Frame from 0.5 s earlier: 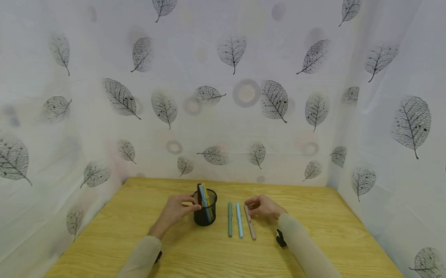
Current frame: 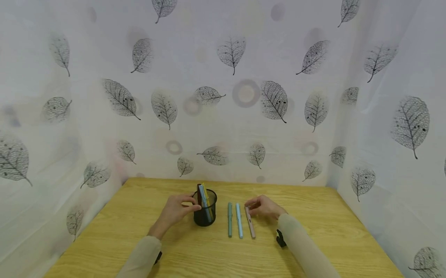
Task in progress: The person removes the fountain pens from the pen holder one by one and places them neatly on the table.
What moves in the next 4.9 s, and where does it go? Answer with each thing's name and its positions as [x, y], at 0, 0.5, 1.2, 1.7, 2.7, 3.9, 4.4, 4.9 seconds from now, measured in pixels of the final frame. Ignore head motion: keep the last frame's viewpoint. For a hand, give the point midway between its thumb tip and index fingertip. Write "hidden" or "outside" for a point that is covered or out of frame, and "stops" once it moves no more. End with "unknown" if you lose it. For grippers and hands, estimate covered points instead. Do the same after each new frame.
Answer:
right hand: [247, 210] [248, 209] [246, 202] [237, 200] [219, 197] [208, 190] [202, 188] [199, 187]

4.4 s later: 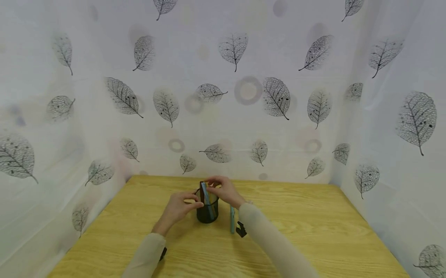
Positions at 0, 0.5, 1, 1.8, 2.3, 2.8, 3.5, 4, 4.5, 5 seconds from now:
light blue fountain pen: [207, 201] [207, 201] [208, 200] [211, 199] [211, 194] [214, 195] [223, 182] [232, 179] [237, 191] [247, 200]
right hand: [204, 185] [202, 185] [203, 186] [207, 184] [211, 177] [213, 176] [224, 168] [233, 166] [237, 176] [246, 185]

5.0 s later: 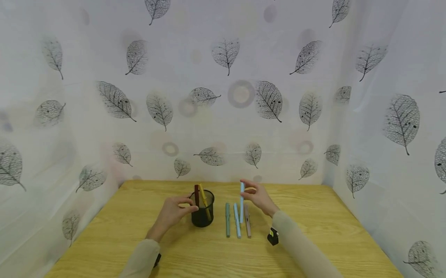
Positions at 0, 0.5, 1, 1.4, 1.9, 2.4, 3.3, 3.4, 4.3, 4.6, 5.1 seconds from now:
light blue fountain pen: [242, 202] [250, 208] [257, 215] [258, 219] stops
right hand: [240, 187] [247, 193] [253, 200] [255, 206] [253, 208] [253, 209] [255, 208] [256, 207] [252, 199] [245, 197] [229, 198]

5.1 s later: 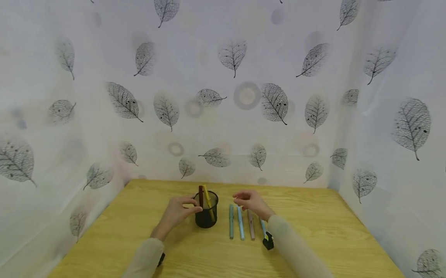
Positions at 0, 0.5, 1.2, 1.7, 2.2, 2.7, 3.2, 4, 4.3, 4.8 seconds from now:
right hand: [233, 199] [221, 198] [214, 191] [208, 187] [205, 185] [204, 187] [203, 189] [206, 189] stops

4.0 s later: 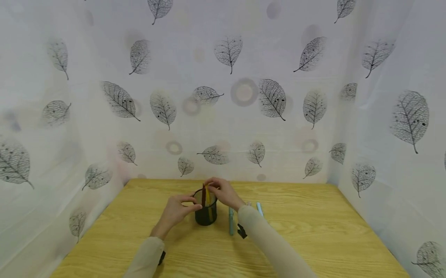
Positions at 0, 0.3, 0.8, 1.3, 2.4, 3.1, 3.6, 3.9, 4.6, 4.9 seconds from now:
yellow fountain pen: [209, 202] [209, 202] [209, 202] [211, 199] [224, 181] [231, 190] [239, 194] [244, 196] [252, 200] [257, 202]
right hand: [204, 187] [204, 190] [206, 188] [210, 183] [227, 167] [233, 175] [238, 178] [243, 179] [250, 182] [254, 184]

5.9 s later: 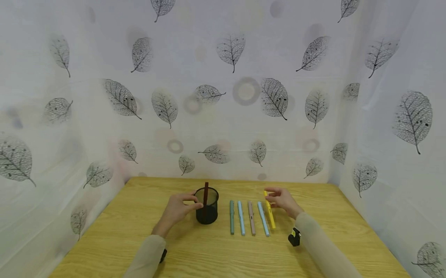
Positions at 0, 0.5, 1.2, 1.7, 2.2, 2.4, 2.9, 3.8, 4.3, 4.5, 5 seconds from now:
yellow fountain pen: [270, 210] [273, 214] [271, 217] stops
right hand: [266, 193] [268, 199] [267, 204] [268, 205] [269, 205] [269, 205] [269, 205] [267, 195] [254, 193] [249, 194] [237, 196]

